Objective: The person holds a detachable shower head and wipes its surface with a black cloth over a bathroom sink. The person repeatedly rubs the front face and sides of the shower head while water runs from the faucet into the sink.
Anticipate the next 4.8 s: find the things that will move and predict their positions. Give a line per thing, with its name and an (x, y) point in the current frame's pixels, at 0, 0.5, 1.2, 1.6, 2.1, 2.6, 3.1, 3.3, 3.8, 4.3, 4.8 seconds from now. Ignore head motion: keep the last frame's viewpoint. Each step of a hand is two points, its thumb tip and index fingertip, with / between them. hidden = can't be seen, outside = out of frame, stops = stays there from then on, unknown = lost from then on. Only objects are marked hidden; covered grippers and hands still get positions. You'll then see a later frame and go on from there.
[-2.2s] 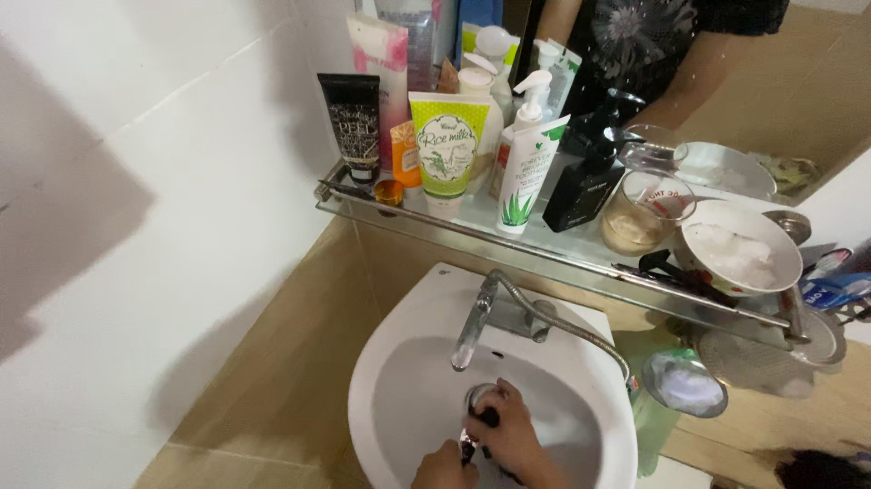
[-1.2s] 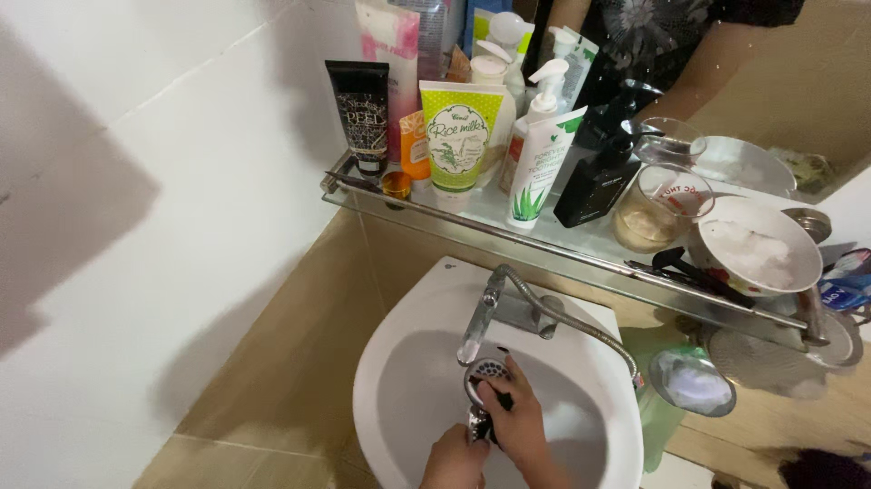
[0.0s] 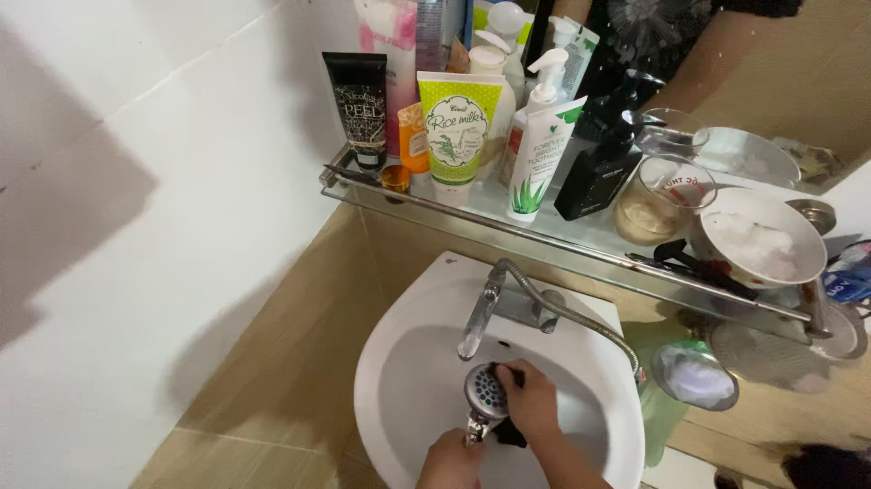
chrome handheld shower head: (485, 398) (470, 398) (487, 407) (484, 398) (482, 393) (479, 392) (499, 395) (512, 382) (522, 393) (511, 398) (494, 381)
black cloth: (509, 424) (495, 392) (515, 425) (512, 420) (493, 420) outside (470, 425) (461, 425) (472, 416) (474, 425) (472, 427)
left hand: (479, 441)/(472, 450) (473, 447)/(462, 455) (480, 451)/(477, 464) (483, 447)/(481, 458) (478, 444)/(479, 455) (479, 454)/(467, 453) (501, 468)/(490, 431) outside/(476, 435) outside/(475, 465) (485, 477)/(471, 452) (508, 479)/(476, 455)
right hand: (497, 372)/(501, 370) (475, 389)/(477, 380) (498, 386)/(502, 378) (493, 389)/(494, 379) (497, 386)/(503, 380) (465, 403)/(496, 387) (481, 427)/(484, 420) (493, 405)/(490, 403) (489, 412)/(492, 411) (482, 420)/(486, 417) (474, 422)/(478, 415)

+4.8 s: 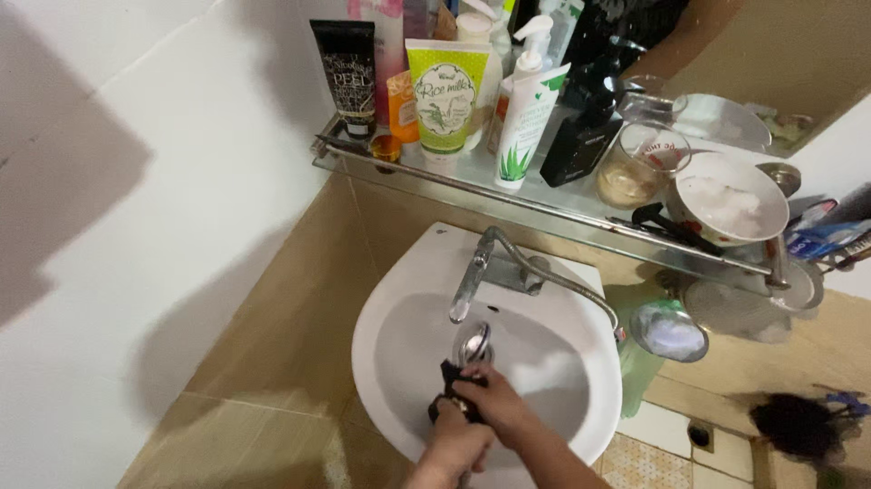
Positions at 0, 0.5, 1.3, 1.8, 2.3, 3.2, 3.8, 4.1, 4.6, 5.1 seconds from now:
chrome handheld shower head: (475, 346) (427, 361) (427, 343) (419, 332) (414, 338) (400, 333) (386, 346) (404, 335) (361, 299) (408, 329)
black cloth: (455, 390) (485, 439) (505, 466) (499, 462) (501, 468) (503, 487) (503, 424) (500, 460) (521, 461) (474, 397)
left hand: (488, 434)/(459, 415) (443, 366)/(456, 389) (463, 358)/(470, 362) (455, 351)/(465, 358) (452, 349)/(468, 362) (415, 338)/(439, 358) (400, 344)/(418, 351) (431, 341)/(451, 346) (369, 309)/(390, 313) (422, 342)/(440, 346)
right hand: (457, 385)/(460, 379) (466, 416)/(470, 404) (484, 436)/(491, 418) (492, 440)/(499, 383) (501, 454)/(501, 385) (501, 461)/(488, 385) (505, 441)/(497, 356) (490, 436)/(485, 344) (551, 485)/(519, 387) (468, 409)/(480, 347)

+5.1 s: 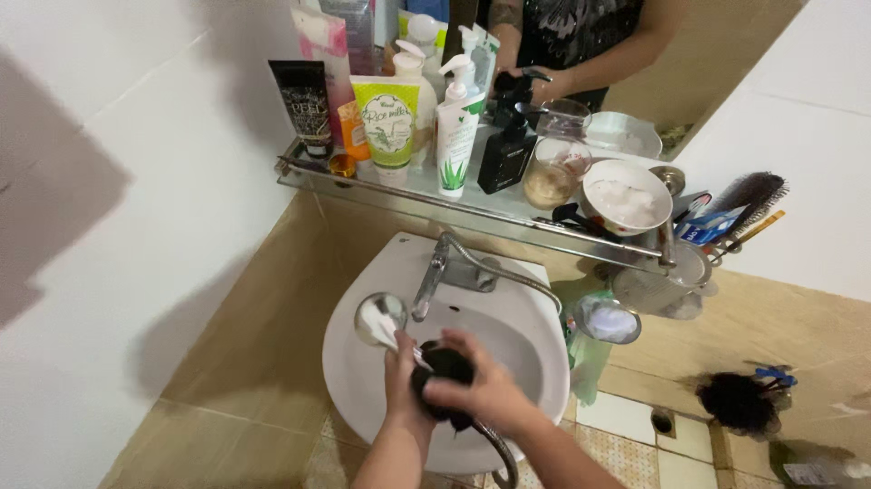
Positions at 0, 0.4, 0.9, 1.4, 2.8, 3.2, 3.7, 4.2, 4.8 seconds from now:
chrome handheld shower head: (384, 323) (355, 326) (345, 324) (355, 322) (383, 288) (406, 281) (416, 290) (421, 275) (460, 293)
black cloth: (442, 376) (459, 434) (472, 428) (463, 423) (495, 430) (498, 432) (494, 431) (517, 395) (482, 347)
left hand: (396, 333)/(415, 337) (373, 339)/(391, 344) (365, 320)/(381, 329) (406, 321)/(410, 337) (443, 312)/(449, 319) (483, 312)/(471, 322) (488, 321)/(470, 337) (473, 337)/(459, 328) (478, 375)/(465, 353)
right hand: (436, 386)/(447, 333) (449, 429)/(455, 400) (457, 420)/(471, 400) (448, 403)/(452, 394) (491, 412)/(488, 401) (495, 402)/(483, 398) (486, 418)/(477, 399) (514, 386)/(512, 384) (489, 315)/(499, 310)

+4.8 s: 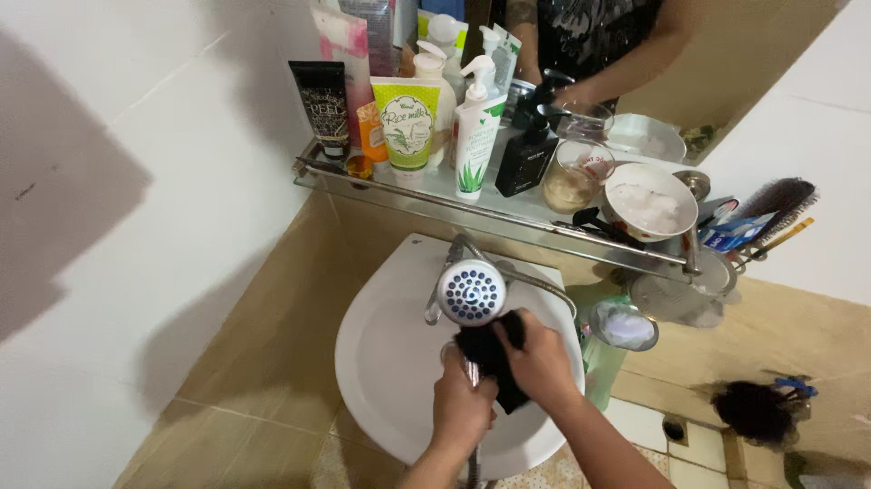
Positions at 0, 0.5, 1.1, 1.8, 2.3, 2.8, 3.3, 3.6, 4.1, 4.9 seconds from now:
black cloth: (493, 355) (506, 327) (507, 321) (508, 317) (529, 327) (513, 318) (516, 309) (519, 311) (508, 335) (511, 327)
left hand: (489, 382)/(475, 359) (486, 393)/(465, 372) (492, 400)/(472, 375) (488, 401)/(468, 377) (483, 394)/(464, 369) (485, 403)/(467, 376) (492, 396)/(472, 375) (490, 395)/(473, 372) (485, 396)/(467, 369) (483, 395)/(466, 370)
right hand: (500, 322)/(510, 317) (501, 307)/(508, 285) (506, 312)/(511, 283) (509, 310)/(506, 292) (543, 322)/(527, 310) (501, 322)/(501, 274) (504, 313)/(512, 284) (510, 306)/(528, 298) (510, 318)/(514, 299) (502, 311)/(519, 297)

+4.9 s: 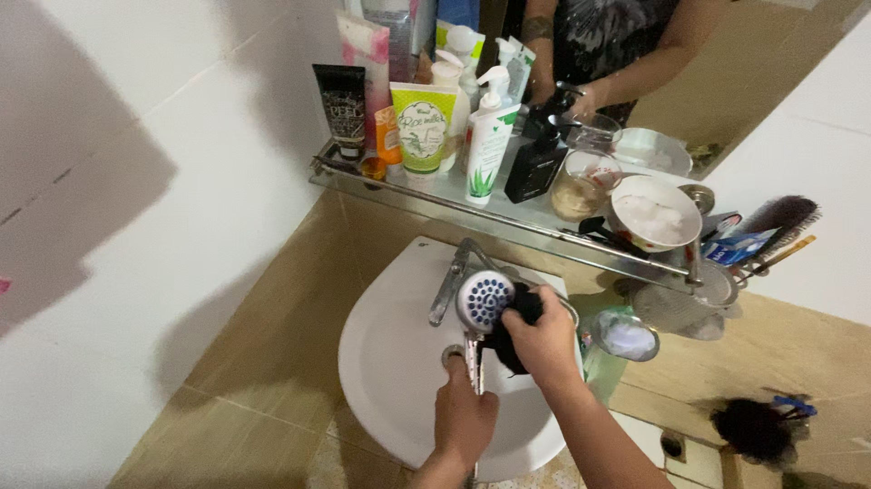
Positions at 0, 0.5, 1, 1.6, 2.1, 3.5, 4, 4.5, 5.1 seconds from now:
chrome handheld shower head: (483, 308) (482, 305) (488, 302) (486, 301) (492, 299) (486, 289) (479, 290) (481, 313) (476, 344)
black cloth: (514, 330) (520, 329) (509, 341) (501, 342) (509, 337) (484, 332) (490, 341) (522, 301) (506, 332)
left hand: (485, 396)/(468, 371) (484, 394)/(466, 361) (485, 395)/(466, 357) (492, 395)/(473, 365) (491, 392)/(475, 366) (502, 372)/(474, 362) (481, 381)/(466, 361) (472, 386)/(452, 365) (454, 403)/(442, 387)
right hand: (507, 314)/(524, 301) (534, 307)/(537, 301) (514, 317)/(522, 318) (506, 317)/(519, 314) (513, 314)/(522, 310) (483, 312)/(507, 313) (497, 315)/(521, 316) (528, 310)/(541, 285) (499, 358)/(479, 315)

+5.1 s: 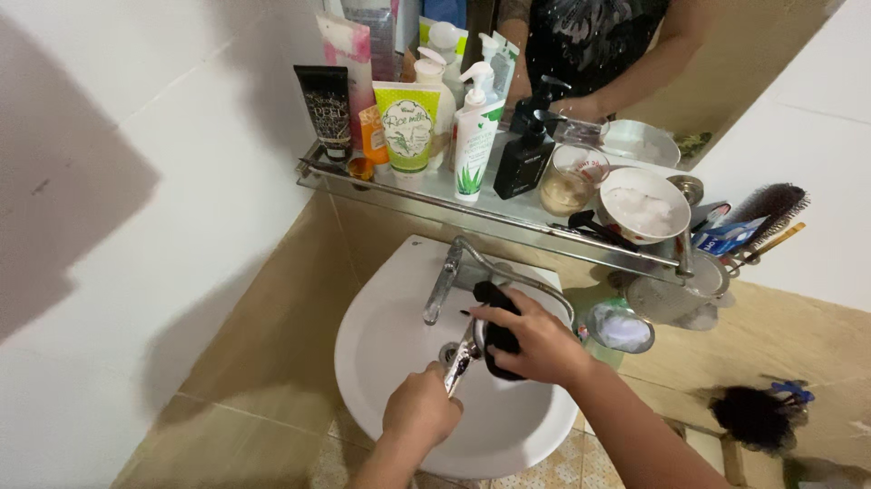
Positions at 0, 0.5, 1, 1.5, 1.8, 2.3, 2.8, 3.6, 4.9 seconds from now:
chrome handheld shower head: (471, 342) (469, 352) (472, 379) (463, 373) (470, 379) (482, 336) (471, 336) (476, 335) (478, 302)
black cloth: (499, 330) (489, 334) (485, 326) (484, 344) (487, 325) (532, 326) (493, 334) (497, 339) (478, 337)
left hand: (450, 402)/(438, 386) (463, 415)/(452, 404) (468, 418)/(458, 408) (457, 424)/(451, 406) (467, 418)/(458, 402) (459, 422)/(451, 412) (456, 423)/(444, 408) (486, 410)/(470, 405) (478, 392)/(464, 376)
right hand: (494, 356)/(473, 314) (489, 356)/(469, 321) (481, 345)/(465, 302) (491, 367)/(458, 326) (486, 349)/(464, 309) (546, 317)/(552, 290) (489, 341)/(502, 283) (495, 341)/(494, 299) (494, 315)/(506, 296)

